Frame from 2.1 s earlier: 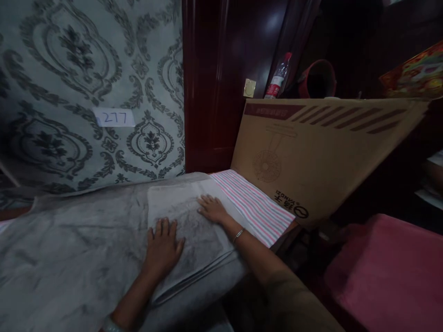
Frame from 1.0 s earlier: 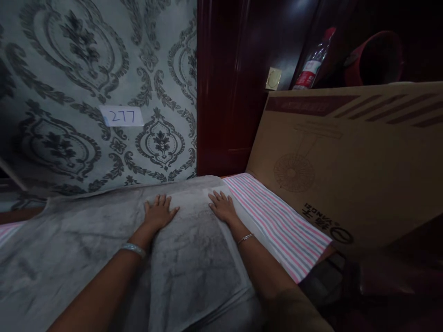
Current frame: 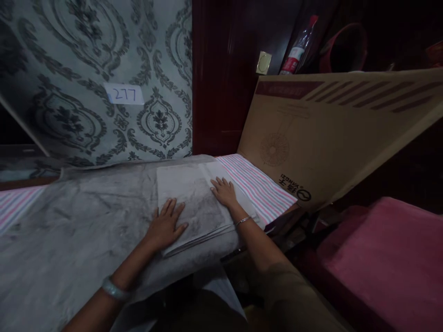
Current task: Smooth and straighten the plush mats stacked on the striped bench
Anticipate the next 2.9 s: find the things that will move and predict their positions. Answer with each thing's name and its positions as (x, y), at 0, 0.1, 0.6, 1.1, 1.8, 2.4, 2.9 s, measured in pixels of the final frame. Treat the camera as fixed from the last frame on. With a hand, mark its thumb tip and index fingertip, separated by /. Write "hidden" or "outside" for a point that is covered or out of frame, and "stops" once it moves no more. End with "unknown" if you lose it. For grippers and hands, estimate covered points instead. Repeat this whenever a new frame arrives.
left hand: (185, 224)/(183, 206) (178, 229)/(180, 211) (190, 226)/(195, 213) (192, 251)/(197, 229) (171, 228)/(151, 212) (172, 232)/(170, 214) (176, 216)/(177, 214)

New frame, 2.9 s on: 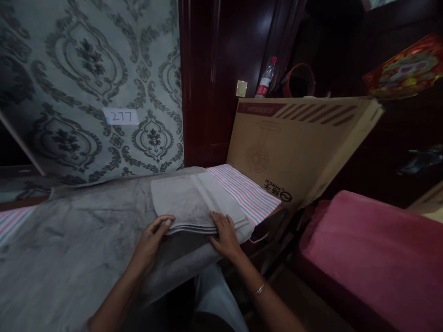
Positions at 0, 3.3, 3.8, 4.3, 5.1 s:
folded gray plush mat: (190, 203) (187, 215) (188, 208) (188, 215) (184, 229)
right hand: (212, 236)/(210, 213) (195, 256)/(187, 238) (239, 237)/(230, 224) (233, 229)/(229, 220) (237, 231)/(232, 228)

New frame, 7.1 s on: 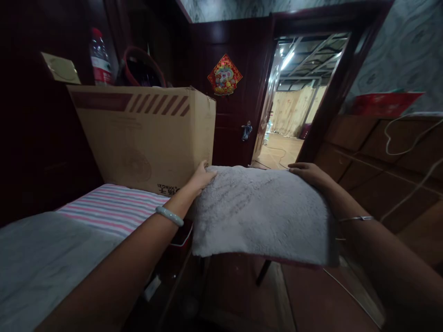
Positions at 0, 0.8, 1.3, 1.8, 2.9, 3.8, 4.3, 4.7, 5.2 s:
left hand: (216, 173)/(208, 162) (234, 168)/(227, 154) (243, 198)/(237, 176) outside unknown
right hand: (287, 172)/(285, 170) (282, 162)/(283, 156) (250, 180)/(249, 176) (250, 174)/(248, 168) (17, 312)/(28, 288) (27, 307)/(45, 280) (35, 304)/(50, 277) (40, 303)/(55, 276) (51, 300)/(58, 276)

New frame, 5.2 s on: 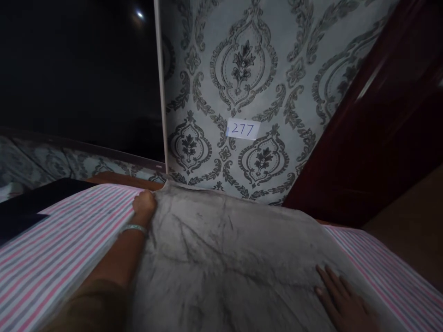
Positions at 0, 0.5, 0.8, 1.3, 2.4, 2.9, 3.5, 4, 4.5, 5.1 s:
large gray plush mat: (225, 269) (225, 269) (225, 269) (225, 269) (227, 289) (220, 287) (206, 253) stops
left hand: (151, 196)/(149, 197) (169, 199)/(167, 199) (190, 234)/(188, 216) (157, 280)/(156, 253) outside (110, 284)/(116, 255) (233, 260)/(228, 236) (234, 261)/(229, 235) (231, 262)/(228, 238) (235, 263)/(230, 238)
right hand: (317, 292)/(316, 269) (317, 291)/(316, 268) (315, 288)/(314, 268) (318, 286)/(316, 268) outside outside (306, 272)/(301, 251) (304, 260)/(302, 242) (302, 231)/(302, 220) (336, 261)/(341, 249)

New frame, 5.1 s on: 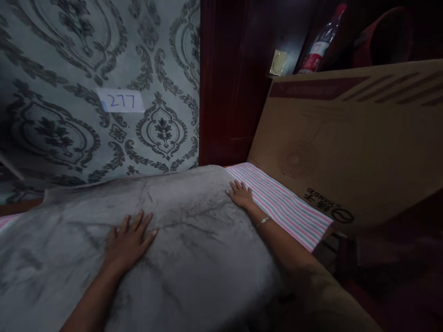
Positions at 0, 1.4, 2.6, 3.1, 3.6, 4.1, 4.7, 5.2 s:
large gray plush mat: (128, 244) (128, 244) (128, 244) (128, 244) (128, 244) (128, 244) (128, 244) (155, 252)
left hand: (154, 231)/(149, 215) outside/(147, 306) outside/(17, 330) (37, 319)/(29, 292) (7, 298)/outside (40, 260)/(39, 245) (51, 221)/(46, 216) (38, 212)/(32, 215)
right hand: (227, 190)/(231, 182) (234, 267)/(227, 246) (207, 279)/(201, 255) (205, 280)/(199, 255) (205, 280)/(199, 255) (182, 246)/(175, 230) (169, 240)/(165, 224) (168, 240)/(164, 224)

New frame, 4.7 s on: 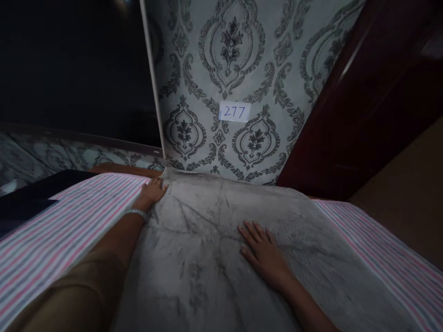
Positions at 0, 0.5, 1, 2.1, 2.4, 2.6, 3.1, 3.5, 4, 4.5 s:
large gray plush mat: (221, 251) (219, 247) hidden (216, 242) stops
left hand: (166, 185)/(164, 180) (162, 176)/(158, 176) unknown
right hand: (241, 248)/(238, 228) (241, 247)/(238, 227) (240, 247)/(238, 226) (256, 207)/(254, 197) (294, 204)/(295, 196) (306, 211)/(307, 203) (318, 262)/(308, 242) (272, 271)/(266, 247) (287, 288)/(280, 259) (287, 289)/(280, 260)

